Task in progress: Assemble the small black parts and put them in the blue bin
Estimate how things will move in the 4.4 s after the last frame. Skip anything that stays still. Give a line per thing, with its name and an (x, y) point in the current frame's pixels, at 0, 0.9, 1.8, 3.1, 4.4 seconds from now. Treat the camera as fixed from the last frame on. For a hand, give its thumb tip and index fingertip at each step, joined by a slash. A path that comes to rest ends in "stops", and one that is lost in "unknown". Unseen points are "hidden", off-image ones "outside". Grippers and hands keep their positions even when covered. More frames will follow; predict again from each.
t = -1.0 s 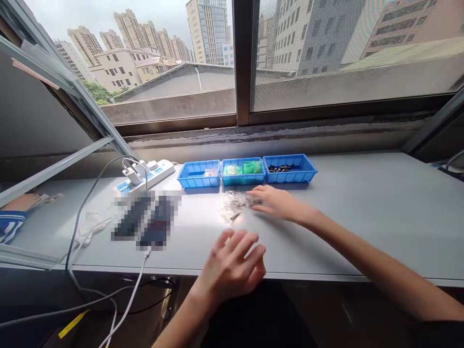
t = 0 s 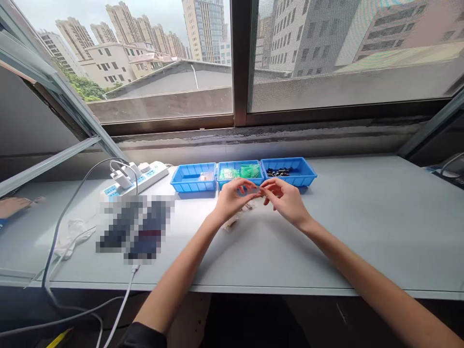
small clear bag of dark parts: (256, 193) (254, 190) (203, 176) hidden hidden
small clear bag of dark parts: hidden hidden (245, 203) (247, 207) (206, 165)
left hand: (258, 194)/(256, 191) (252, 189)/(255, 191) (210, 174)/(213, 179) (249, 206)/(244, 204) (204, 165)/(206, 164)
right hand: (258, 189)/(257, 189) (268, 190)/(262, 196) (254, 200)/(248, 197) (250, 209)/(250, 205) (260, 189)/(257, 183)

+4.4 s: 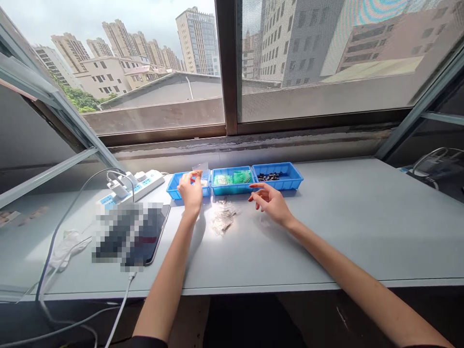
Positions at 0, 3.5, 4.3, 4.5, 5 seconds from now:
small clear bag of dark parts: hidden (231, 209) (233, 197) (238, 199) (202, 183)
left hand: (199, 172)/(201, 172) (241, 238)/(240, 234) (231, 195)/(231, 194) (234, 197)/(235, 197) (203, 180)/(202, 182)
right hand: (251, 193)/(249, 188) (224, 217)/(222, 205) (242, 194)/(238, 201) (246, 192)/(240, 198) (242, 204)/(232, 201)

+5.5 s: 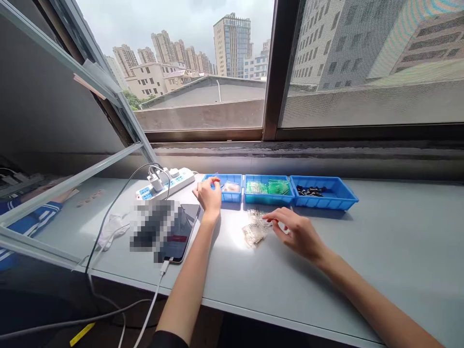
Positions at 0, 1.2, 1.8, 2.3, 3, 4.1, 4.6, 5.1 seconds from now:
small clear bag of dark parts: hidden (256, 216) (256, 216) (256, 216) (266, 218) (276, 206) stops
left hand: (214, 183)/(219, 181) (210, 185)/(217, 180) (209, 185)/(216, 183) (219, 185)/(220, 188) (261, 217)/(260, 217) (272, 206)/(271, 200) (277, 204)/(274, 205) (278, 203)/(271, 197)
right hand: (276, 220)/(264, 221) (278, 229)/(265, 234) (272, 228)/(262, 226) (270, 231)/(258, 222) (270, 223)/(258, 213) (283, 204)/(277, 206) (283, 204)/(278, 205) (279, 206)/(280, 205)

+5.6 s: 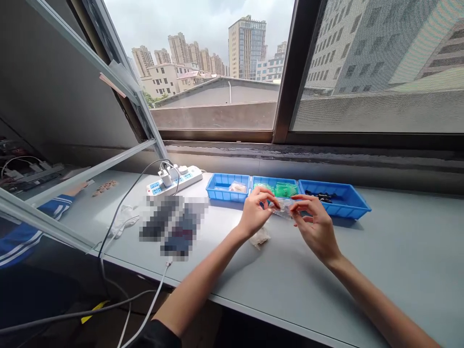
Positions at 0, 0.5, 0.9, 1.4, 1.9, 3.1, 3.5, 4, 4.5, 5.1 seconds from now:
small clear bag of dark parts: (284, 207) (238, 176) (215, 180) hidden hidden hidden hidden hidden hidden hidden
small clear bag of dark parts: hidden hidden (262, 218) (262, 218) (262, 218) (269, 216) (276, 209) (284, 205) (246, 179) (211, 181)
left hand: (276, 205)/(279, 208) (233, 178)/(235, 178) (218, 179)/(216, 175) (226, 181)/(223, 177) (230, 182)/(231, 180) (267, 216)/(274, 208) (277, 209)/(278, 205) (277, 203)/(275, 201) (242, 181)/(245, 186) (215, 180)/(217, 187)
right hand: (290, 208)/(290, 211) (289, 208)/(287, 203) (284, 212)/(280, 209) (284, 213)/(278, 207) (282, 218)/(274, 213) (279, 216)/(273, 211) (287, 211)/(277, 209) (294, 204)/(286, 211) (283, 214)/(275, 206) (280, 221)/(272, 220)

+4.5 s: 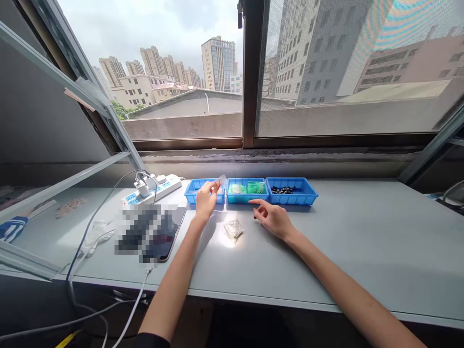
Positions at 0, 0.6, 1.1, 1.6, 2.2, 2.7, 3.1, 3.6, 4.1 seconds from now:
small clear bag of dark parts: (220, 183) (189, 188) hidden hidden hidden hidden hidden hidden hidden
left hand: (218, 186)/(220, 189) (193, 187)/(196, 193) (208, 185)/(210, 186) (229, 191)/(224, 197) (212, 184)/(210, 194) (224, 193)/(214, 210) (232, 210)/(219, 218) (239, 235)/(228, 227) (239, 221)/(236, 216)
right hand: (254, 210)/(248, 204) (252, 217)/(246, 218) (255, 217)/(246, 212) (245, 224)/(234, 218) (240, 235)/(231, 225) (245, 247)/(229, 245) (248, 235)/(236, 232) (246, 232)/(242, 227) (245, 226)/(244, 230)

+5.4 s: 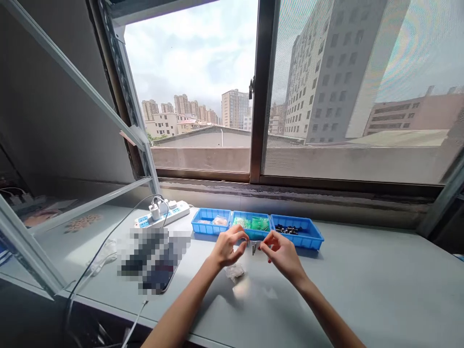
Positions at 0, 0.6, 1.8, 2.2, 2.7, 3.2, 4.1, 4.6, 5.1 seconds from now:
small clear bag of dark parts: (254, 246) (252, 238) (208, 210) (204, 215) (204, 216) (204, 215) hidden hidden hidden
left hand: (247, 241)/(249, 245) (251, 236)/(247, 233) (208, 212)/(207, 211) (201, 215)/(204, 210) (199, 219)/(206, 213) (199, 215)/(204, 208) (212, 218)/(214, 219) (240, 231)/(239, 235) (248, 240)/(243, 255)
right hand: (259, 243)/(266, 247) (254, 241)/(253, 240) (256, 246)/(251, 241) (255, 250)/(248, 246) (254, 251)/(249, 250) (254, 251)/(249, 252) (254, 256)/(247, 254) (238, 283)/(233, 267) (244, 267)/(242, 263)

